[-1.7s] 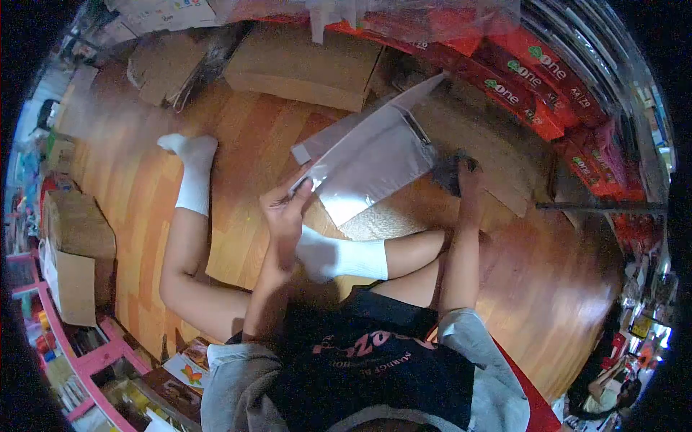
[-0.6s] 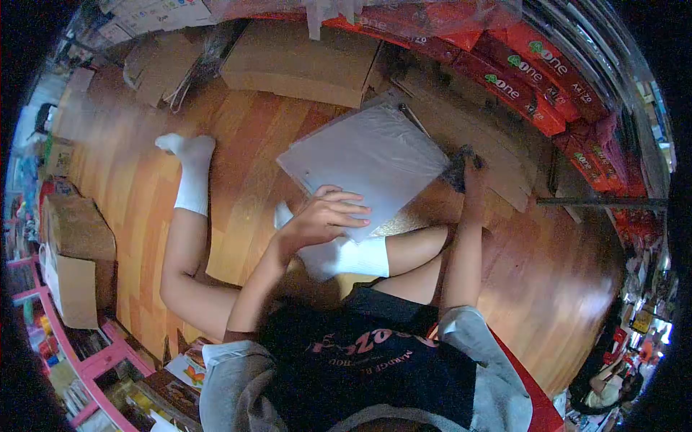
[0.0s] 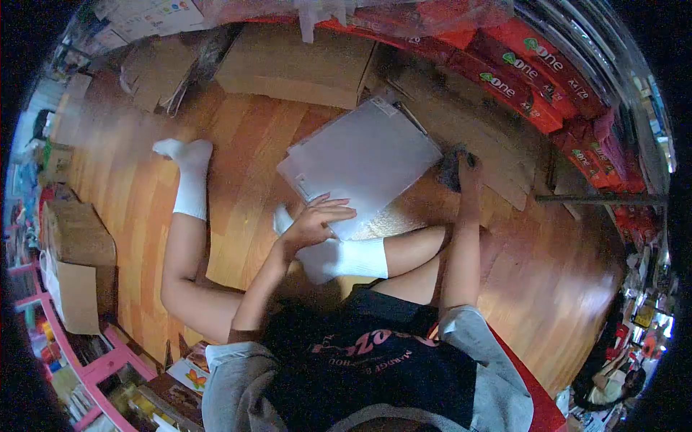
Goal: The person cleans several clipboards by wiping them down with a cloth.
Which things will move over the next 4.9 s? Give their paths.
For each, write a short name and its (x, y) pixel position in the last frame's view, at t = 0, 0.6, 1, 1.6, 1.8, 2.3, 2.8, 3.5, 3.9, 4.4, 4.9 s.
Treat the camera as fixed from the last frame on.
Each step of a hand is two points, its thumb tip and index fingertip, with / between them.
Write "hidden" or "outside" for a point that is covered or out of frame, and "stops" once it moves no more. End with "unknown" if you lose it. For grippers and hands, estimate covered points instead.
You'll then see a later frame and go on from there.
gray cleaning cloth: (452, 167) (451, 166) (447, 167) (448, 166) (444, 168) (395, 158) (378, 123) (302, 184) (289, 159) (301, 206) (308, 202)
left hand: (334, 231)/(353, 218) (337, 222)/(350, 213) (347, 210)/(348, 190) (352, 219)/(350, 170) (344, 223)/(348, 171) (392, 226)/(385, 194) (389, 230)/(386, 195) (392, 226)/(387, 194) (392, 217)/(388, 192) (363, 267)/(365, 252) (298, 166)/(285, 145)
right hand: (459, 154)/(469, 154) (456, 153)/(465, 153) (451, 151)/(459, 151) (454, 150)/(462, 150) (450, 154)/(457, 151) (386, 181)/(383, 156) (364, 134)/(365, 110) (297, 204)/(285, 192) (283, 181)/(273, 165) (301, 224)/(289, 213) (301, 224)/(292, 204)

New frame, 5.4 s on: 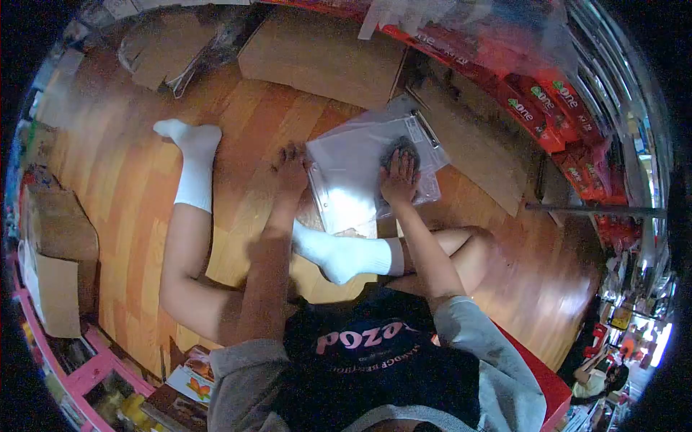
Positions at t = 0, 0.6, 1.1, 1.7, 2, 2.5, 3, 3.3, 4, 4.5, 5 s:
translucent clipboard in plastic wrap: (371, 168) (371, 168) (371, 168) (371, 168) (372, 169) (364, 163) (383, 158) (379, 153) stops
gray cleaning cloth: (400, 162) (368, 146) (403, 133) (406, 201) (436, 203) (442, 198) (460, 183) (448, 183) (452, 204) stops
left hand: (310, 164)/(302, 144) (309, 165)/(303, 144) (309, 164)/(300, 145) (302, 168)/(282, 152) (311, 181)/(303, 176) (307, 177)/(307, 173) (339, 171)/(340, 166) (332, 163)/(326, 159) (344, 168)/(324, 177) (343, 171)/(323, 174) (396, 175)/(393, 153)
right hand: (381, 168)/(397, 150) (353, 162)/(351, 141) (386, 151)/(390, 134) (406, 198)/(410, 184) (437, 183)/(446, 179) (453, 172)/(446, 174) (483, 176)/(471, 169) (465, 172)/(455, 169) (410, 181)/(418, 163) stops

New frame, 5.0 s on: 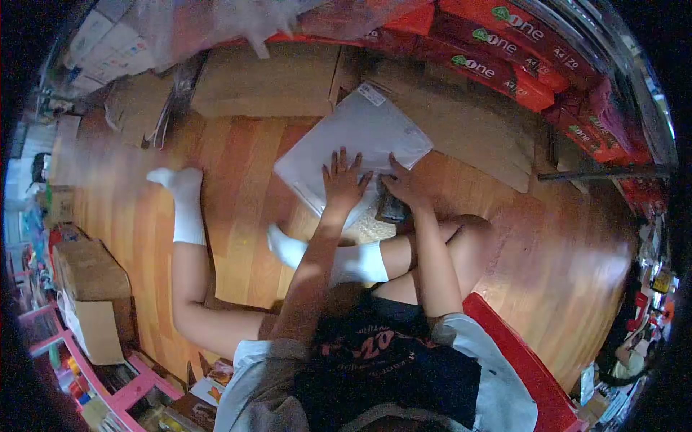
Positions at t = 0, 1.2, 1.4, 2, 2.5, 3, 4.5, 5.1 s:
gray cleaning cloth: (391, 205) (391, 205) (391, 205) (391, 205) (391, 205) (391, 205) (391, 205) (414, 193)
translucent wrapped clipboard with metal clip: hidden hidden hidden hidden hidden hidden (555, 58) (357, 189)
left hand: (367, 175)/(358, 153) (278, 234)/(273, 227) (286, 238)/(278, 229) (303, 227)/(300, 226) (303, 226)/(300, 224) (304, 227)/(301, 225) (304, 227)/(302, 226) (178, 261)/(204, 228)
right hand: (382, 177)/(393, 154) (460, 152)/(473, 141) (582, 79)/(599, 62) unknown

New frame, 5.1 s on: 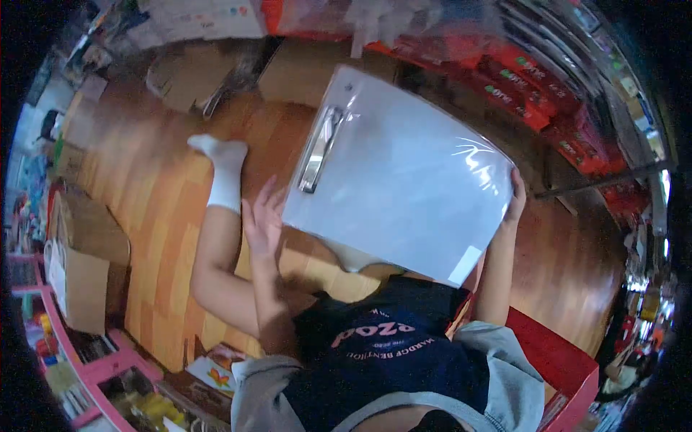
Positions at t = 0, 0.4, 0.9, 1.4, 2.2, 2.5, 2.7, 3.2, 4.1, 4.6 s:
gray cleaning cloth: (458, 191) (460, 188) (463, 186) (402, 173) (339, 201) (334, 235) (334, 232) (365, 181) (336, 165) (301, 194)
translucent wrapped clipboard with metal clip: (400, 178) (375, 214) (359, 186) (356, 193) (359, 192) (361, 192) (359, 192) (356, 191) (358, 189) (357, 185)
left hand: (244, 198)/(272, 178) (311, 222)/(315, 218) (313, 210)/(319, 206) (315, 204)/(321, 207) (311, 204)/(323, 209) (305, 203)/(318, 208) (303, 200)/(319, 205) (310, 202)/(320, 211) (306, 203)/(320, 206) (311, 205)/(318, 206)
right hand: (511, 171)/(500, 161) (443, 151)/(433, 154) (453, 200)/(462, 180) (415, 177)/(418, 174) (337, 211)/(337, 191) (339, 242)/(332, 221) (338, 244)/(329, 222) (361, 190)/(368, 172) (332, 175)/(333, 157) (303, 197)/(299, 187)

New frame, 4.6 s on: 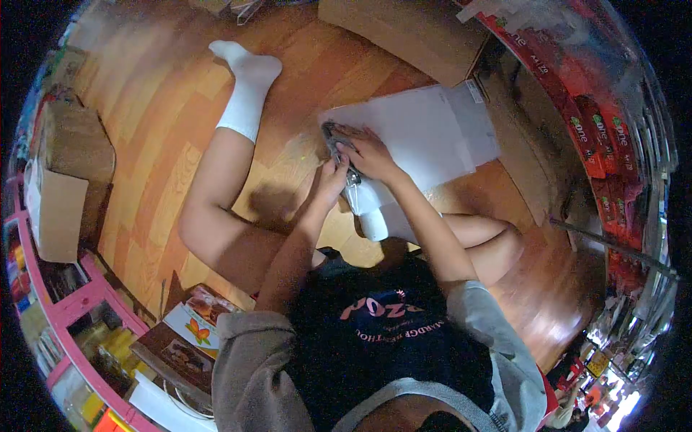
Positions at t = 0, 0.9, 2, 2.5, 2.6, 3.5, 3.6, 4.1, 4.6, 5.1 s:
gray cleaning cloth: (342, 141) (399, 114) (389, 165) (460, 160) (457, 158) (431, 170) (431, 170) (427, 235) (475, 295) (485, 325)
translucent wrapped clipboard with metal clip: (398, 147) (395, 147) (402, 152) (399, 154) (399, 154) (401, 158) (401, 158) (408, 213) (428, 266) (461, 305)
left hand: (343, 154)/(348, 156) (353, 158)/(358, 160) (355, 157)/(355, 161) (355, 158)/(357, 163) (354, 156)/(355, 162) (356, 157)/(358, 157) (354, 153)/(356, 152) (332, 190)/(344, 182) (315, 250)/(324, 253) (285, 91)/(307, 87)
right hand: (342, 145)/(338, 132) (389, 114)/(394, 99) (384, 176)/(383, 152) (454, 159)/(467, 144) (451, 160)/(465, 145) (422, 173)/(435, 154) (424, 173)/(434, 154) (415, 266)/(415, 223) (446, 311)/(432, 292) (469, 331)/(465, 325)

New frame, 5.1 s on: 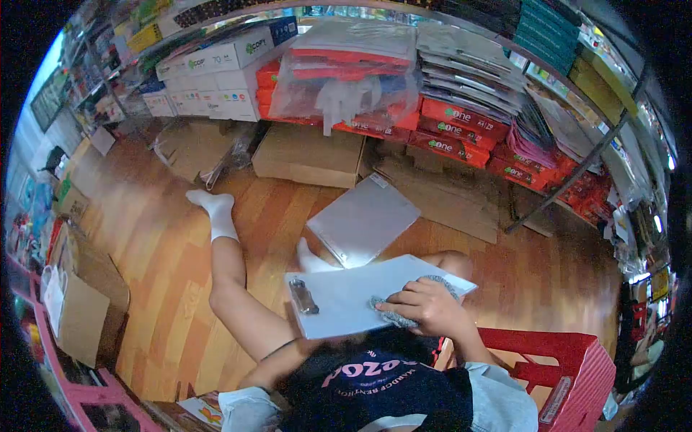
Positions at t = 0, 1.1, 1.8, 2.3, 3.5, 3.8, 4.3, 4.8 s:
gray cleaning cloth: (409, 305) (408, 309) (386, 297) (349, 283) (339, 311) (323, 265) (350, 256) (325, 261)
translucent wrapped clipboard with metal clip: (373, 296) (369, 304) (364, 274) (358, 280) (348, 305) (346, 302) (344, 297) (351, 296)
left hand: (240, 220)/(254, 217) (346, 311)/(350, 300) (293, 277)/(308, 281) (305, 283)/(319, 291) (302, 311)/(306, 314) stops
right hand: (407, 320)/(381, 306) (403, 321)/(385, 309) (375, 310)/(358, 299) (332, 286)/(328, 269) (330, 311)/(326, 292) (321, 270)/(322, 256) (338, 241)/(349, 247) (297, 254)/(313, 260)

